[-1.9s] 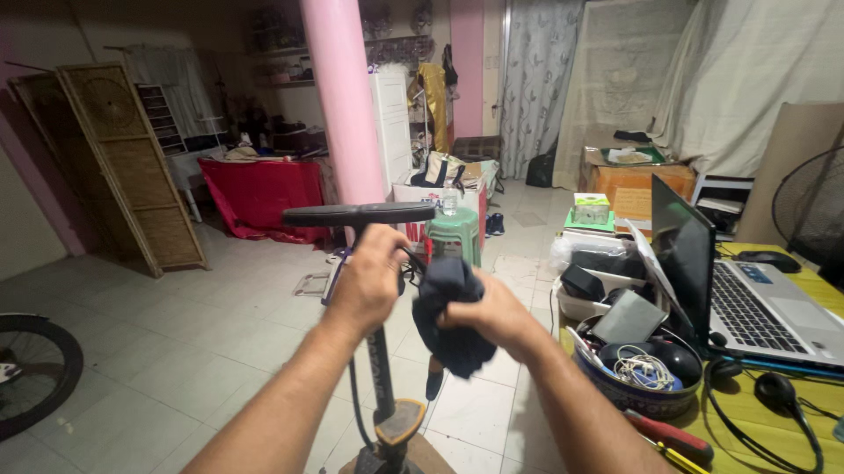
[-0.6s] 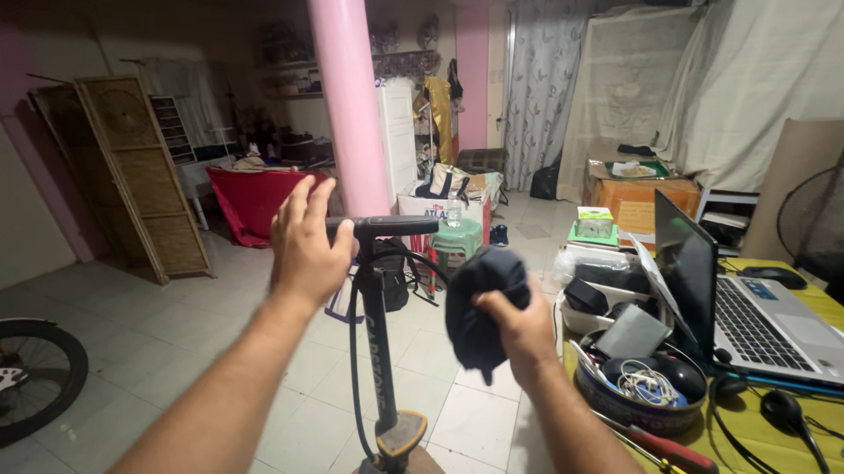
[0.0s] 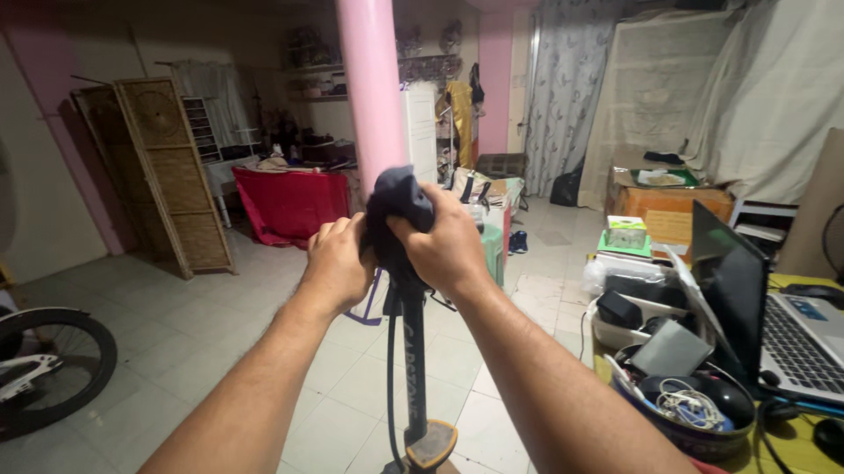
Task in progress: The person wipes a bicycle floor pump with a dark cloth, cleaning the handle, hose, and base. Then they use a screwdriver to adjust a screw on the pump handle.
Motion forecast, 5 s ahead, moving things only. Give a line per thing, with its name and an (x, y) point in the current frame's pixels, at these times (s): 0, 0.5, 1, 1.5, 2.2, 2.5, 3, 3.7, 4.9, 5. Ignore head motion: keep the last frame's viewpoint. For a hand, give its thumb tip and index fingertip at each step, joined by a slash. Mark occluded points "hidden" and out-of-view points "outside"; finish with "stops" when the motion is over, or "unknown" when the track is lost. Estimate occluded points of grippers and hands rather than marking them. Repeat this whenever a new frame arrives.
dark navy cloth: (396, 217) (395, 214) (434, 279) (421, 364) (429, 330) (437, 330) (419, 340) (424, 307) (421, 390) (422, 406)
black bicycle floor pump: (413, 349) (402, 343) (406, 351) (410, 325) (414, 368) (411, 361) (407, 371) (410, 366) (409, 326) (409, 329)
black pump hose with orange-collared nozzle: (520, 374) (502, 385) (482, 397) (501, 344) stops
left hand: (377, 249)/(370, 223) (374, 254)/(369, 233) (384, 247)/(370, 231) (391, 244)/(374, 231) (417, 269)/(410, 210) (419, 271)/(407, 213) (401, 271)/(398, 216) (405, 272)/(400, 216) stops
right hand: (393, 221)/(409, 189) (390, 215)/(400, 188) (438, 271)/(449, 251) (420, 343)/(431, 320) (428, 306)/(435, 263) (446, 303)/(452, 286) (422, 323)/(429, 310) (439, 288)/(442, 264) (419, 386)/(422, 359) (422, 403)/(424, 376)

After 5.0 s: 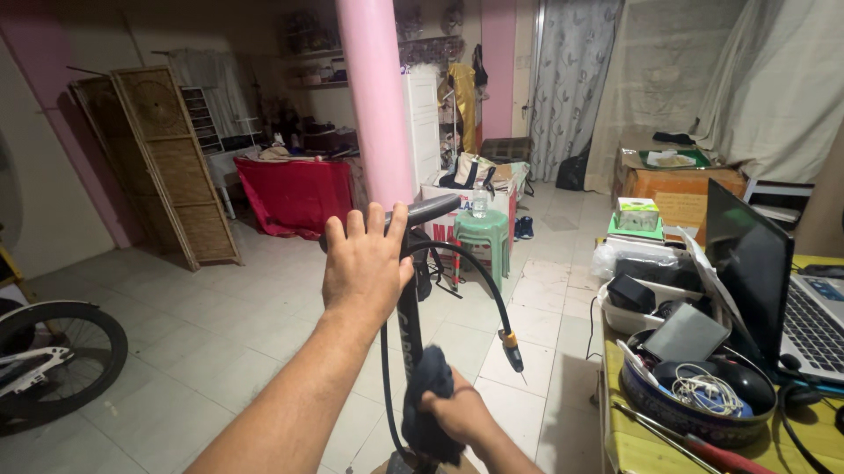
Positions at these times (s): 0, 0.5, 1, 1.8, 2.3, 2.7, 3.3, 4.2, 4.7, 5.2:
dark navy cloth: (426, 403) (422, 329) (427, 431) (413, 463) (421, 413) (424, 364) (431, 418) (411, 446) (491, 321) (442, 300)
black bicycle floor pump: (410, 325) (410, 351) (409, 344) (410, 347) (408, 337) (409, 320) (409, 334) (407, 343) (408, 346) (408, 352)
black pump hose with orange-collared nozzle: (510, 345) (510, 345) (510, 345) (510, 345) (510, 345) (510, 345) (510, 345) (510, 345) (463, 354) (423, 362)
right hand: (426, 400)/(428, 372) (421, 333)/(433, 312) (433, 441)/(447, 417) (421, 465)/(420, 434) (429, 420)/(438, 396) (434, 350)/(430, 343) (438, 399)/(436, 385) (430, 445)/(431, 421) (503, 333)/(520, 311) (447, 316)/(447, 264)

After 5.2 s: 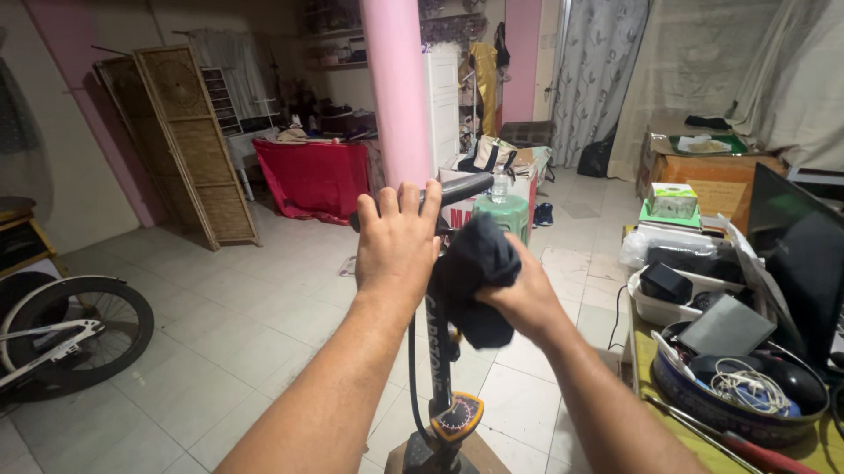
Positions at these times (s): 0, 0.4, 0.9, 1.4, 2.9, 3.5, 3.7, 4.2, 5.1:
dark navy cloth: (473, 278) (517, 337) (553, 309) (685, 351) (667, 413) (596, 456) (618, 444) outside outside
black pump hose with orange-collared nozzle: (454, 340) (509, 415) (530, 397) (569, 382) (583, 378) (589, 375) (578, 381) (538, 400) (557, 395)
left hand: (434, 243)/(429, 181) (444, 252)/(430, 178) (553, 411)/(538, 385) (562, 392)/(561, 383) (574, 366)/(571, 371) (584, 371)/(589, 364) (563, 374)/(568, 367) (533, 389)/(534, 379) (554, 384)/(560, 381)
right hand: (478, 294)/(479, 240) (520, 333)/(509, 311) (537, 315)/(544, 279) (696, 322)/(662, 301) (636, 420)/(673, 369) (612, 418)/(590, 418) (643, 405)/(611, 399) (529, 457)/(523, 457) (617, 407)/(601, 374)

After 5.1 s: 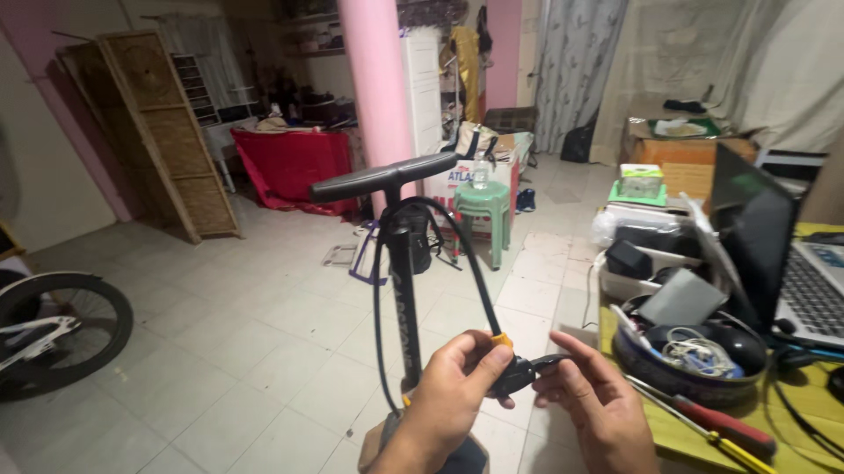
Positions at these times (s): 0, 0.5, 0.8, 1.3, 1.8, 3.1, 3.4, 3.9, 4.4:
black pump hose with orange-collared nozzle: (508, 359) (534, 349) (532, 348) (539, 341) (540, 340) (550, 338) (556, 339) (541, 353) (520, 360)
left hand: (505, 348)/(512, 347) (515, 359)/(533, 357) (530, 356)/(548, 360) (538, 347)/(559, 360) (537, 347)/(556, 354) (547, 320)/(573, 362) (526, 335)/(551, 355) (523, 396)/(521, 405) (532, 347)/(532, 355)
right hand: (568, 370)/(556, 342) (587, 353)/(580, 333) (596, 353)/(581, 332) (628, 331)/(587, 323) (604, 305)/(573, 313) (595, 296)/(527, 307) (580, 346)/(544, 327) (576, 362)/(549, 339) (560, 379)/(529, 364)

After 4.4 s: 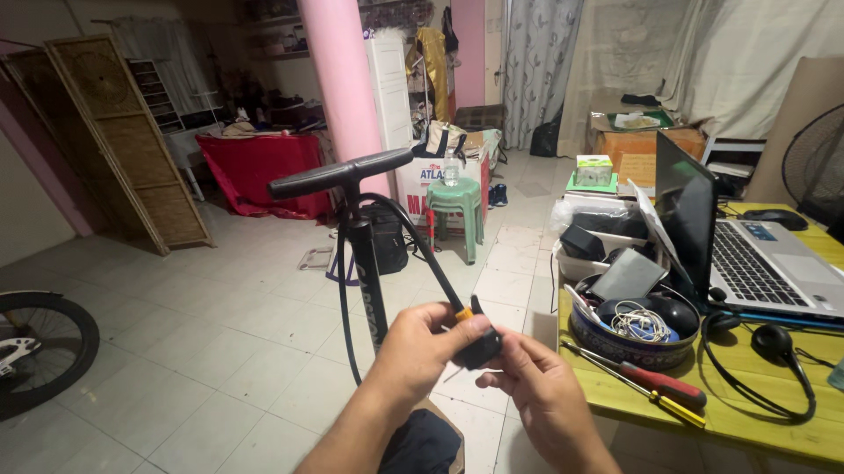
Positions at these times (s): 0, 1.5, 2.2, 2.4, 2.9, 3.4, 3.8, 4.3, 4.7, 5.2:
dark navy cloth: (425, 442) (544, 313) (490, 359) (477, 374) (459, 390) (466, 382) (445, 370) (436, 365) (422, 353) (434, 375)
black pump hose with orange-collared nozzle: (475, 333) (484, 318) (468, 327) (452, 331) (429, 344) (406, 348) (401, 365) (396, 378) (389, 397) (413, 409)
left hand: (481, 319)/(485, 327) (481, 306)/(482, 312) (471, 314)/(471, 319) (457, 327)/(440, 310) (427, 338)/(415, 316) (413, 320)/(423, 314) (387, 329)/(408, 346) (366, 337)/(391, 348) (389, 403)/(401, 392) (410, 441)/(410, 409)
right hand: (513, 348)/(487, 338) (562, 352)/(559, 324) (515, 347)/(475, 340) (499, 358)/(461, 352) (477, 373)/(439, 364) (498, 375)/(459, 365) (446, 391)/(434, 370) (437, 370)/(428, 368) (435, 371)/(421, 359) (435, 395)/(436, 373)

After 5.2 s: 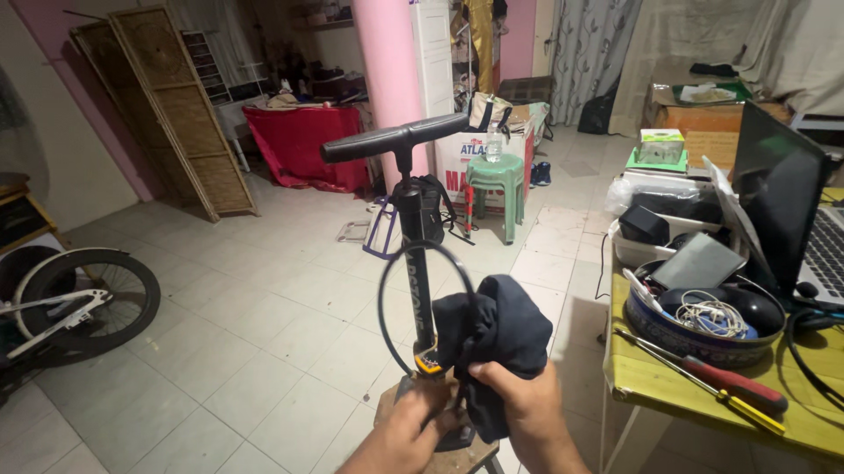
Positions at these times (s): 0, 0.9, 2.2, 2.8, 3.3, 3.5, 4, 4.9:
dark navy cloth: (493, 345) (487, 373) (359, 354) (371, 329) (389, 347) (378, 346) (382, 352) (386, 366)
black pump hose with orange-collared nozzle: (455, 382) (435, 395) (336, 380) (347, 358) (363, 351) (356, 349) (356, 352) (361, 361)
left hand: (452, 414)/(452, 381) (450, 454)/(464, 424) (345, 379)/(349, 371) (354, 355)/(363, 371) (361, 352)/(360, 344) (357, 352)/(356, 359) (355, 353)/(359, 350) (361, 358)/(364, 369)
right hand: (481, 369)/(481, 347) (482, 394)/(472, 366) (353, 393)/(359, 347) (376, 361)/(394, 309) (384, 364)/(394, 331) (381, 362)/(388, 313) (389, 363)/(391, 336) (388, 373)/(394, 337)

